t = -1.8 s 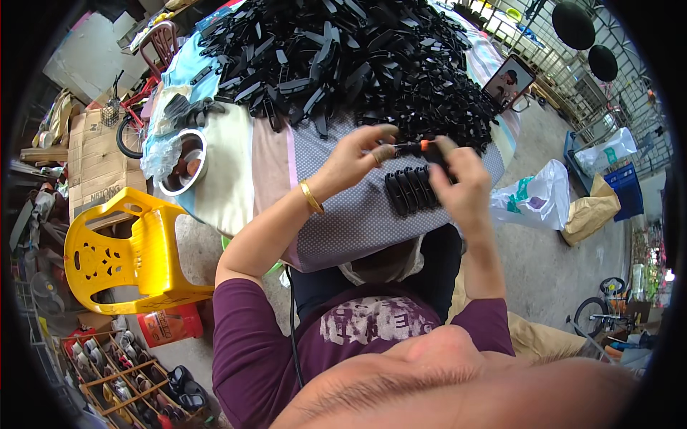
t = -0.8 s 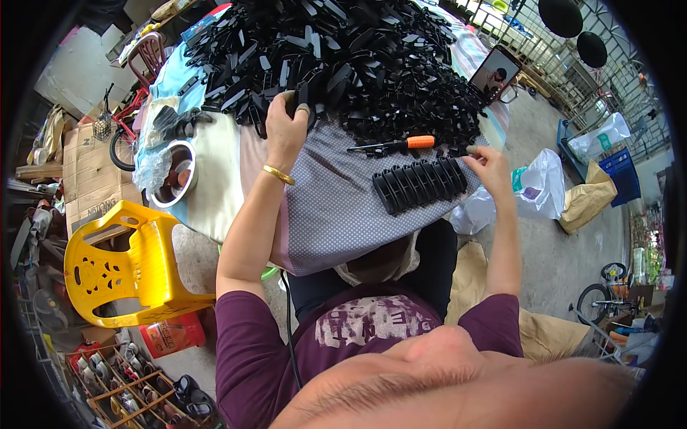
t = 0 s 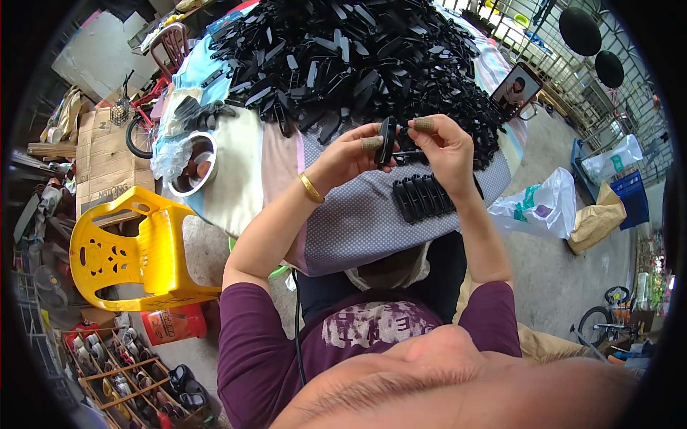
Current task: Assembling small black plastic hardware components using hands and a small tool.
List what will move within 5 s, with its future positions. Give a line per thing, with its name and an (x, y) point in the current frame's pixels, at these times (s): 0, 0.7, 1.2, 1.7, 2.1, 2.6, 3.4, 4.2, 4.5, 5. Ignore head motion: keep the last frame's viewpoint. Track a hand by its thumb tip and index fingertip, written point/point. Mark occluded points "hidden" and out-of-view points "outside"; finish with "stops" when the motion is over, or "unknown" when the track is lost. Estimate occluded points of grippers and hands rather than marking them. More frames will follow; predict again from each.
black plastic clip: (385, 142) (391, 145) (388, 180) (389, 200) stops
black plastic clip: hidden hidden hidden hidden hidden (349, 132) (376, 140) (375, 145) stops
left hand: (377, 137)/(393, 129) (389, 148)/(400, 136) (374, 130)/(382, 143) (334, 119)/(322, 106) (320, 129)/(317, 119) (351, 121)/(356, 114) (375, 146)/(372, 125) (372, 131)/(384, 119) (368, 130)/(382, 120) (366, 126)/(378, 117)
right hand: (413, 132)/(413, 126) (387, 156)/(396, 132) (387, 186)/(390, 159) (381, 198)/(390, 181) (394, 163)/(398, 156) (397, 161)/(393, 155) (394, 122)/(398, 125) (387, 129)/(388, 123) (383, 131)/(384, 124) (374, 151)/(379, 126)

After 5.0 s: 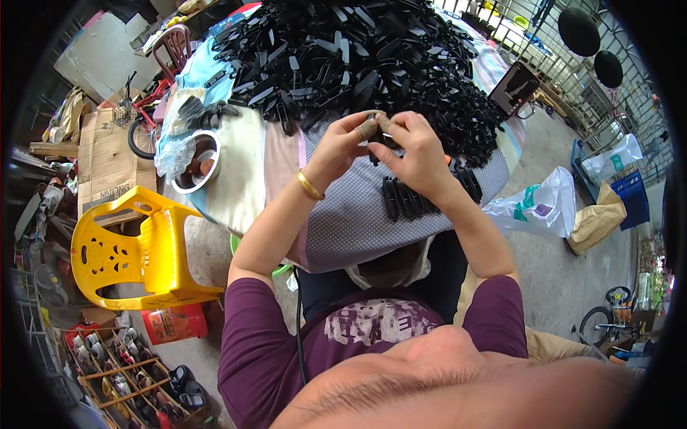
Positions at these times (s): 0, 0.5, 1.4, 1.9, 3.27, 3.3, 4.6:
black plastic clip: (375, 143) (370, 186) (376, 196) stops
black plastic clip: hidden hidden (353, 127) (378, 128) (364, 159) (363, 158) (358, 203)
left hand: (368, 123)/(379, 115) (331, 110)/(320, 103) (352, 115)/(360, 111) (367, 127)/(382, 116) (359, 139)/(375, 124) (357, 138)/(371, 124) (359, 119)/(364, 114)
right hand: (375, 147)/(380, 123) (366, 191)/(372, 173) (385, 148)/(383, 138) (396, 113)/(397, 106) (384, 143)/(369, 134) (381, 148)/(368, 141) (394, 141)/(390, 133)

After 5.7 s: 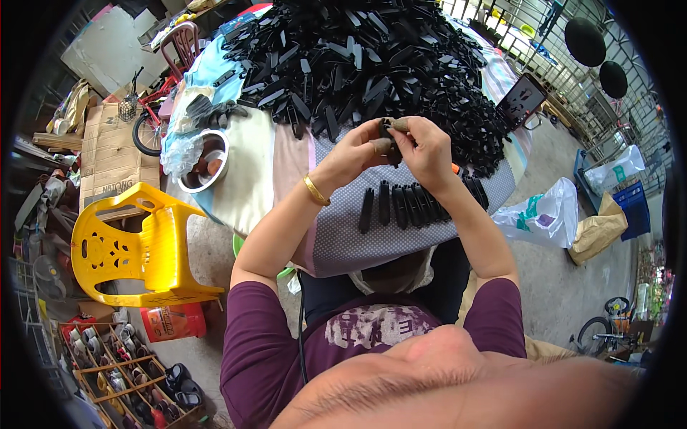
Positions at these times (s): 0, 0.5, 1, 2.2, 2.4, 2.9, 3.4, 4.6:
black plastic clip: (391, 143) (388, 143) (382, 145) (349, 218) (354, 213) (362, 208) stops
black plastic clip: hidden hidden hidden hidden hidden hidden (356, 123) (379, 139)
left hand: (386, 140)/(396, 127) (384, 135)/(393, 123) (380, 138)/(390, 127) (316, 105)/(313, 102) (321, 106)/(316, 102) (336, 131)/(327, 116) (352, 118)/(359, 111) (376, 132)/(385, 125)
right hand: (393, 132)/(397, 128) (398, 131)/(398, 125) (392, 146)/(389, 131) (358, 233)/(342, 220) (365, 236)/(353, 225) (412, 140)/(412, 131) (409, 135)/(408, 131) (389, 125)/(392, 119)

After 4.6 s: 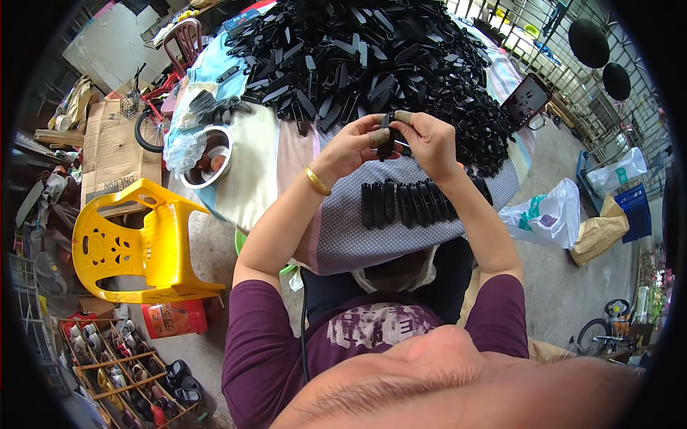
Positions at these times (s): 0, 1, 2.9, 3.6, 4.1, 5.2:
black plastic clip: (385, 136) (363, 134) (355, 208) stops
black plastic clip: hidden hidden (386, 127) (387, 135) (344, 188) (338, 196)
left hand: (382, 129)/(391, 122) (364, 124)/(368, 112) (385, 124)/(391, 121) (387, 127)/(392, 121) (340, 184)/(341, 166) (334, 119)/(330, 108)
right hand: (396, 123)/(399, 116) (395, 135)/(390, 118) (404, 119)/(403, 111) (395, 143)/(392, 123) (428, 134)/(428, 127) (422, 132)/(420, 125)

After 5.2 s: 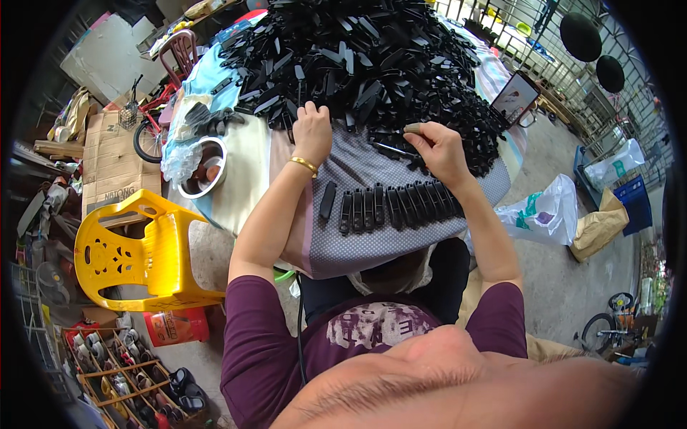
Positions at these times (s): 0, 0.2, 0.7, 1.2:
black plastic clip: hidden (329, 123) (370, 136) (381, 144)
left hand: (325, 127)/(320, 117) (326, 128)/(324, 117) (369, 150)/(379, 130) (368, 140)/(379, 134)
right hand: (409, 136)/(407, 129) (400, 139)/(397, 128) (385, 131)/(384, 124) (385, 133)/(384, 127)

